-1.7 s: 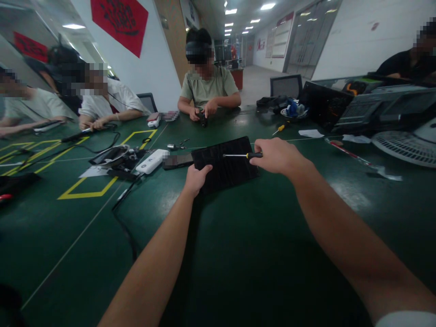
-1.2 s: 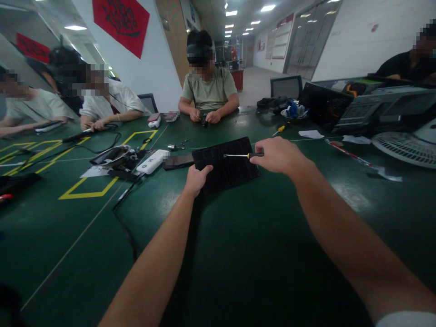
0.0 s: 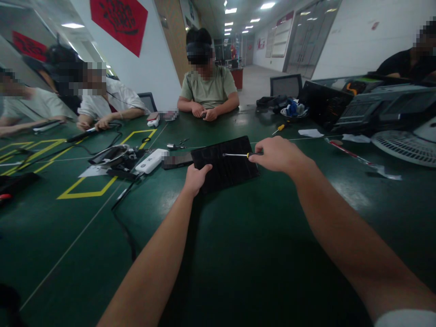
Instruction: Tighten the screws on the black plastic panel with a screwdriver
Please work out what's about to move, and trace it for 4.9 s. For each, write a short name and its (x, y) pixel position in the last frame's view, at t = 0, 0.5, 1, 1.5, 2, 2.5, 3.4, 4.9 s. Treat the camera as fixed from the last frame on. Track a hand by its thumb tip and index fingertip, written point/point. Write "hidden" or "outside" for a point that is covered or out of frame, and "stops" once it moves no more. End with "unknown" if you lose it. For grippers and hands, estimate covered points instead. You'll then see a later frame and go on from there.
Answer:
right hand: (251, 157)/(256, 158) (248, 156)/(257, 161) (250, 152)/(256, 150) (250, 153)/(255, 150) (252, 150)/(258, 149) stops

